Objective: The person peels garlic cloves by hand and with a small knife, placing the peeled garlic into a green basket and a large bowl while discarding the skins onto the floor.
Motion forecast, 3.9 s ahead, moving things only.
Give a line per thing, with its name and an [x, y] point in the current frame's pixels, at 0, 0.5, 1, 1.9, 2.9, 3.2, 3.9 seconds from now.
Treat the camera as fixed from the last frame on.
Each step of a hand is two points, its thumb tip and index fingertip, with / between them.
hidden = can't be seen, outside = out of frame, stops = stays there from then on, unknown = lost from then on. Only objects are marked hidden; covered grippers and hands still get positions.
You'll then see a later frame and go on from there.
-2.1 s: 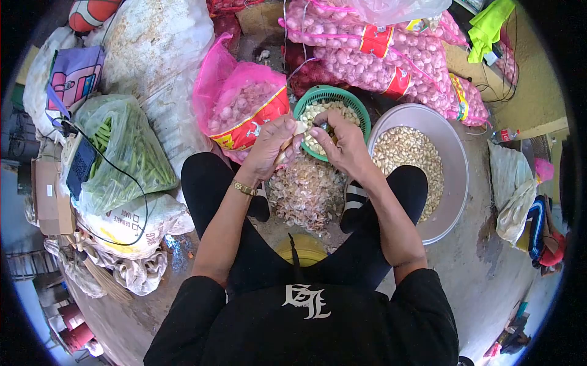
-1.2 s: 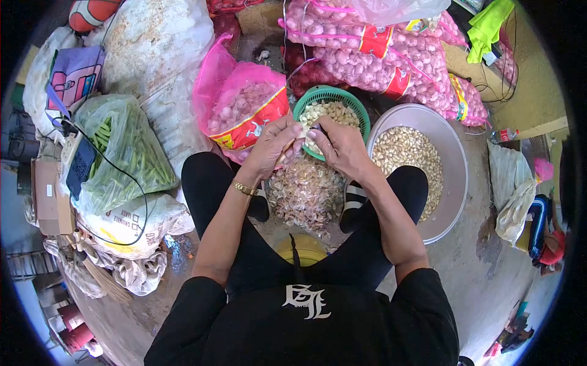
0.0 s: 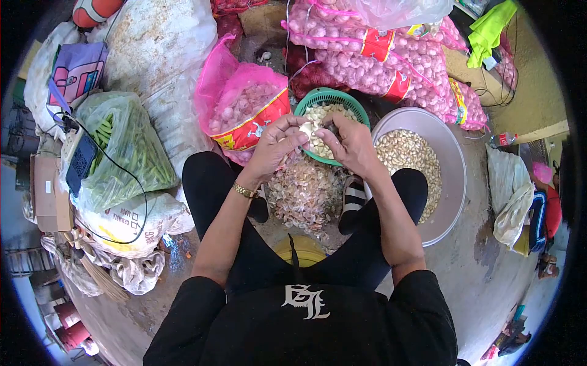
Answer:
small knife with yellow-green handle: [331, 131] [327, 128] [322, 126] [319, 146] [332, 136] [334, 135] [326, 129]
garlic clove: [305, 131] [309, 132] [307, 130] [297, 123] [293, 120] [301, 122] [302, 121]
handful of garlic cloves: hidden hidden hidden [281, 154] [275, 152] [276, 135] [278, 137]
left hand: [303, 134]/[306, 120] [308, 134]/[312, 127] [307, 139]/[311, 126] [291, 123]/[297, 112] [291, 126]/[291, 116] [299, 130]/[297, 119] [300, 129]/[300, 122]
right hand: [318, 133]/[326, 125] [318, 133]/[327, 126] [315, 132]/[321, 127] [310, 148]/[321, 144] [311, 139]/[311, 133] [312, 132]/[310, 128] [311, 130]/[313, 129]

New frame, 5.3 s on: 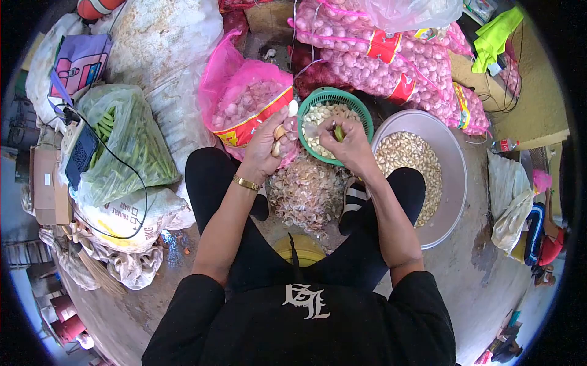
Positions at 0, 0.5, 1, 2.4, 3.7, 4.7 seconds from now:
small knife with yellow-green handle: [338, 133] [339, 134] [336, 137] [358, 123] [333, 147] [339, 135]
garlic clove: [293, 108] [301, 113] [304, 107] [307, 118] [291, 117] [311, 120]
handful of garlic cloves: [278, 140] [282, 146] [288, 141] [291, 148] [277, 148] [298, 144]
left hand: [282, 109]/[290, 118] [291, 113]/[297, 122] [291, 108]/[298, 118] [294, 114]/[306, 125] [278, 111]/[294, 125] [302, 117]/[312, 125]
right hand: [322, 131]/[323, 133] [311, 131]/[312, 123] [314, 136]/[317, 137] [334, 111]/[334, 110] [316, 145]/[312, 139] [317, 129]/[319, 127]

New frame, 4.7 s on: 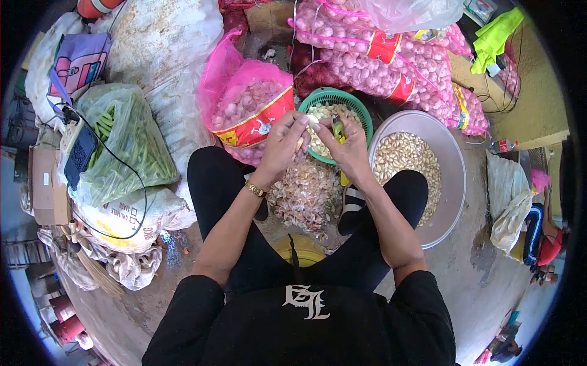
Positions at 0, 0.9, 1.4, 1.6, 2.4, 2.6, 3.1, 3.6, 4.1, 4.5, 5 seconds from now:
small knife with yellow-green handle: [339, 135] [329, 137] [327, 134] [326, 135] [325, 135] [324, 133] [323, 134] [322, 134] [323, 136] [320, 136] [347, 155]
garlic clove: [312, 120] [312, 129] [311, 129] [310, 129] [309, 129] [309, 127] [310, 129] [311, 129] [312, 128] [309, 129] [299, 110]
handful of garlic cloves: [299, 144] [293, 149] [293, 151] [292, 150] [289, 148] [291, 148] [293, 148] [293, 148] [293, 147] [292, 148] [283, 137]
left hand: [303, 117]/[313, 125] [306, 120]/[308, 127] [306, 120]/[308, 127] [304, 120]/[307, 127] [302, 121]/[308, 125] [304, 121]/[308, 125] [305, 120]/[307, 128] [308, 120]/[307, 130] [306, 120]/[308, 129] [303, 120]/[306, 130] [290, 101]/[294, 116]
right hand: [318, 129]/[319, 127] [311, 142]/[329, 135] [311, 140]/[329, 128] [312, 139]/[328, 127] [308, 139]/[329, 127] [308, 137]/[328, 127] [310, 139]/[326, 129] [308, 142]/[324, 133] [310, 140]/[314, 132] [307, 142]/[313, 131] [318, 151]/[329, 153]

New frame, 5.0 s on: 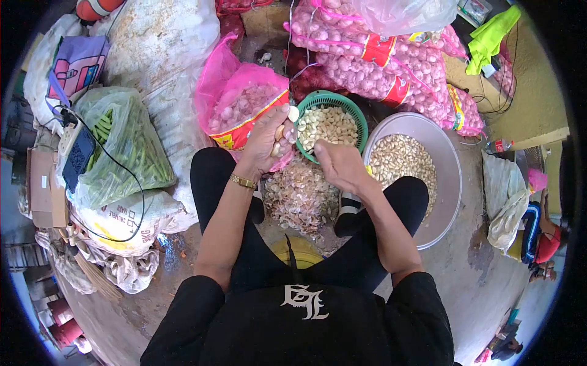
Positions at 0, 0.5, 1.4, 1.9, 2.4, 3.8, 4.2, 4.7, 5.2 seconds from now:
small knife with yellow-green handle: [341, 157] [345, 173] [318, 144] [310, 162] [333, 137] [351, 173] [359, 181] [336, 132] [335, 134]
garlic clove: hidden hidden [275, 122] [264, 115] [296, 120] [318, 126] [327, 129] [321, 129] [318, 134]
handful of garlic cloves: [278, 140] [310, 130] [264, 143] [253, 138] [277, 143] [294, 147] [302, 150] [301, 147] [297, 154]
left hand: [285, 105]/[289, 119] [310, 93]/[322, 106] [270, 114]/[283, 108] [253, 107]/[268, 111] [281, 107]/[299, 109] [308, 121]/[316, 120] [317, 124]/[325, 125] [316, 128]/[316, 124] [319, 138]/[322, 127]
right hand: [313, 153]/[323, 155] [321, 177]/[333, 166] [292, 129]/[291, 129] [302, 168]/[297, 159] [307, 125]/[306, 124] [328, 124]/[326, 139] [338, 127]/[333, 148] [325, 133]/[337, 134] [323, 135]/[333, 136]

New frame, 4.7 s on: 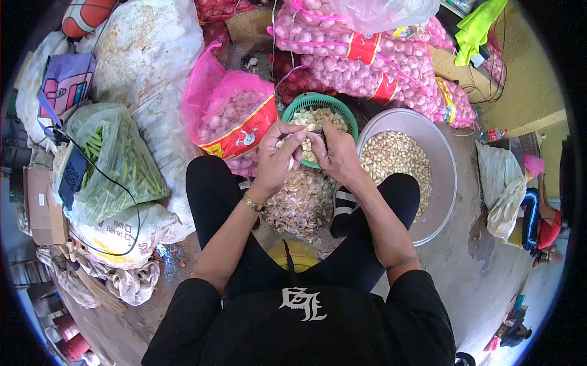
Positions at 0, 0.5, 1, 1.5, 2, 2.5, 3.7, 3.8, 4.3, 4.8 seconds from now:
small knife with yellow-green handle: [321, 135] [319, 138] [311, 149] [308, 153] [311, 167] [313, 140] [315, 135] stops
garlic clove: [305, 134] [302, 139] [294, 132] [287, 133] [270, 118] [283, 123] [288, 125] [290, 124] stops
handful of garlic cloves: [286, 154] [282, 161] [278, 164] [275, 157] [260, 147] [270, 156] hidden hidden hidden hidden
left hand: [299, 133]/[300, 130] [302, 143]/[305, 132] [286, 130]/[293, 127] [282, 125]/[286, 125] [257, 114]/[273, 110] [275, 119]/[293, 117] [285, 125]/[289, 121] [285, 128]/[291, 123] [285, 127]/[291, 122] [292, 130]/[299, 128]
right hand: [310, 138]/[322, 138] [308, 140]/[318, 141] [301, 153]/[312, 147] [297, 161]/[308, 151] [300, 177]/[310, 165] [293, 138]/[292, 126] [297, 130]/[300, 125] stops

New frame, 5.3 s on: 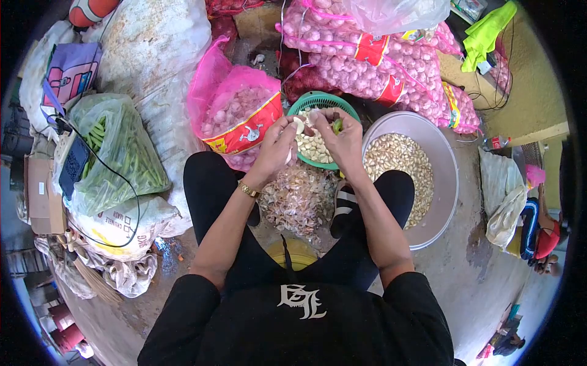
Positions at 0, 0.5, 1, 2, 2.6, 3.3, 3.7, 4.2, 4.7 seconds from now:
small knife with yellow-green handle: [337, 126] [325, 161] [335, 134] [342, 157] [313, 139] [315, 160] [319, 165] [327, 177] [332, 177]
garlic clove: hidden hidden hidden hidden [284, 126] [285, 122] [282, 126] [290, 133] [294, 133]
handful of garlic cloves: [288, 156] [278, 151] [290, 158] [300, 139] [277, 136] [278, 147] [262, 134] [270, 140] [272, 140]
left hand: [296, 127]/[305, 124] [286, 120]/[295, 115] [305, 126]/[314, 120] [300, 104]/[317, 112] [261, 110]/[282, 110] [283, 125]/[294, 121] [286, 133]/[282, 126] [293, 141]/[289, 132] [293, 137]/[296, 132]
right hand: [316, 116]/[316, 118] [312, 165]/[313, 156] [315, 126]/[316, 124] [322, 161]/[323, 154] [290, 132]/[292, 130] [292, 126]/[292, 131] [302, 124]/[297, 135] [299, 125]/[292, 146] [302, 126]/[301, 150]

